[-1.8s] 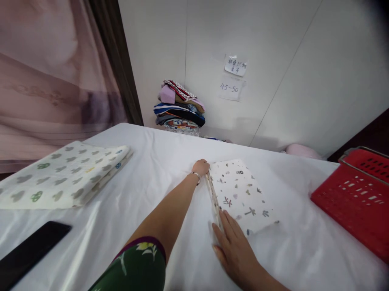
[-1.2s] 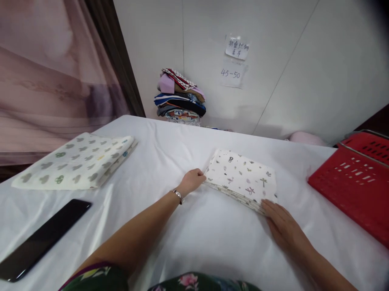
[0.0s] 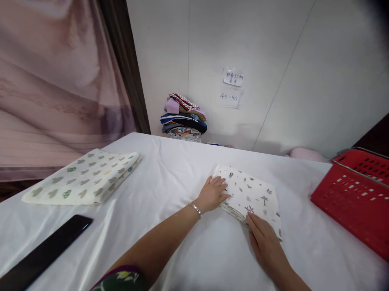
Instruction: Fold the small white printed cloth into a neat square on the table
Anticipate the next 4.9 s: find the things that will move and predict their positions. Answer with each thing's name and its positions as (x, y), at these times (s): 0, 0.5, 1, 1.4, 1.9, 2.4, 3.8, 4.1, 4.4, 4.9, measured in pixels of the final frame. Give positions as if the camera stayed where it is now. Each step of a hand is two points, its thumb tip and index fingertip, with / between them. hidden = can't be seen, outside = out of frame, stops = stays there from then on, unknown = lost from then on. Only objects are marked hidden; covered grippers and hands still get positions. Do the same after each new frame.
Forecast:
small white printed cloth: (248, 198) (243, 195) (243, 195) (243, 194) (244, 195) (243, 196) (245, 193) (242, 196) (247, 202) (241, 203)
left hand: (228, 195)/(228, 188) (224, 196)/(226, 187) (220, 172)/(216, 172) (217, 172)/(213, 174) (218, 167)/(214, 169) (217, 166)/(213, 169) (221, 187)/(223, 181) (220, 186)/(222, 180) (221, 203)/(223, 193) (212, 188)/(213, 183)
right hand: (252, 233)/(246, 216) (243, 196)/(239, 188) (228, 198)/(227, 189) stops

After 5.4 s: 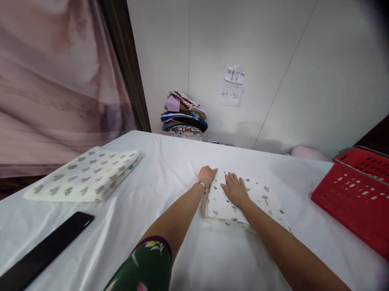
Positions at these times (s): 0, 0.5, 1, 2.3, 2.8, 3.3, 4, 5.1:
small white printed cloth: (244, 200) (244, 200) (244, 200) (247, 202) (245, 202) (247, 205) (244, 201) (259, 212)
left hand: (216, 170)/(212, 172) (210, 170)/(209, 174) (212, 186)/(210, 189) (215, 198)/(209, 201) (210, 206)/(205, 215) (217, 203)/(218, 195) (220, 208)/(221, 197) (222, 211)/(224, 209)
right hand: (223, 185)/(226, 176) (223, 185)/(224, 176) (223, 185)/(224, 176) (217, 196)/(218, 186) (218, 197)/(218, 188) (216, 210)/(214, 197) (284, 224)/(281, 214) (236, 211)/(233, 210)

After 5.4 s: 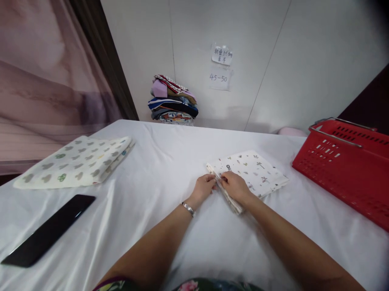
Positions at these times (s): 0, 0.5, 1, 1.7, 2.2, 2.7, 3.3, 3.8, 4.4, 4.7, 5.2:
left hand: (215, 180)/(217, 179) (214, 180)/(216, 174) (214, 182)/(216, 180) (206, 177)/(209, 175) (221, 184)/(221, 189) (222, 182)/(219, 182) (222, 180)/(221, 185) (227, 186)/(224, 188) (220, 188)/(218, 192) stops
right hand: (222, 180)/(222, 182) (222, 189)/(220, 186) (229, 184)/(223, 179) (229, 185)/(222, 181) (231, 183)/(224, 176) (231, 181)/(226, 174) (231, 181)/(226, 174) (230, 181)/(226, 174) (227, 184)/(223, 177) (228, 185)/(221, 178) (226, 190)/(217, 186)

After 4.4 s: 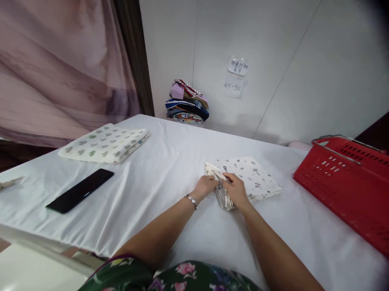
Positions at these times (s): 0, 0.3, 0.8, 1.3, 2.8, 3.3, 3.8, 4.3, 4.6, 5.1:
left hand: (218, 184)/(216, 186) (219, 185)/(218, 187) (219, 183)/(218, 187) (221, 181)/(218, 186) (214, 168)/(214, 173) (215, 167)/(211, 171) (211, 164)/(209, 169) (211, 167)/(211, 167) (210, 167)/(209, 168) (207, 168)/(207, 169)
right hand: (225, 181)/(222, 174) (226, 181)/(220, 175) (224, 186)/(216, 182) (234, 178)/(231, 172) (224, 165)/(225, 159) (221, 162)/(221, 160) stops

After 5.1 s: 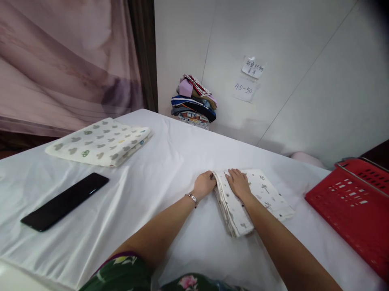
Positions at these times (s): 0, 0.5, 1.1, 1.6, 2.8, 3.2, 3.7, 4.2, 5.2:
right hand: (227, 175)/(228, 171) (229, 175)/(232, 170) (226, 176)/(227, 170) (211, 207)/(213, 186) (228, 215)/(224, 206) (231, 214)/(226, 210) (229, 211)/(226, 213) (227, 214)/(225, 214) (225, 225)/(223, 211)

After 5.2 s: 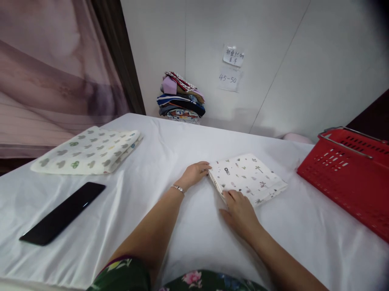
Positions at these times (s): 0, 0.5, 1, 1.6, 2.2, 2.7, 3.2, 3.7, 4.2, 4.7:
small white printed cloth: (246, 181) (250, 169) (251, 172) stops
left hand: (207, 172)/(213, 169) (223, 185)/(225, 185) (227, 190)/(233, 181) (219, 184)/(226, 179) (229, 185)/(231, 183) (229, 187)/(231, 184) (230, 185)/(231, 184) (230, 184)/(229, 184) (232, 188)/(235, 191) (234, 189)/(236, 190)
right hand: (226, 208)/(222, 196) (270, 195)/(258, 185) (271, 200)/(259, 188) (266, 211)/(254, 197) (243, 192)/(240, 193) (242, 196)/(239, 193) (246, 193)/(240, 188) stops

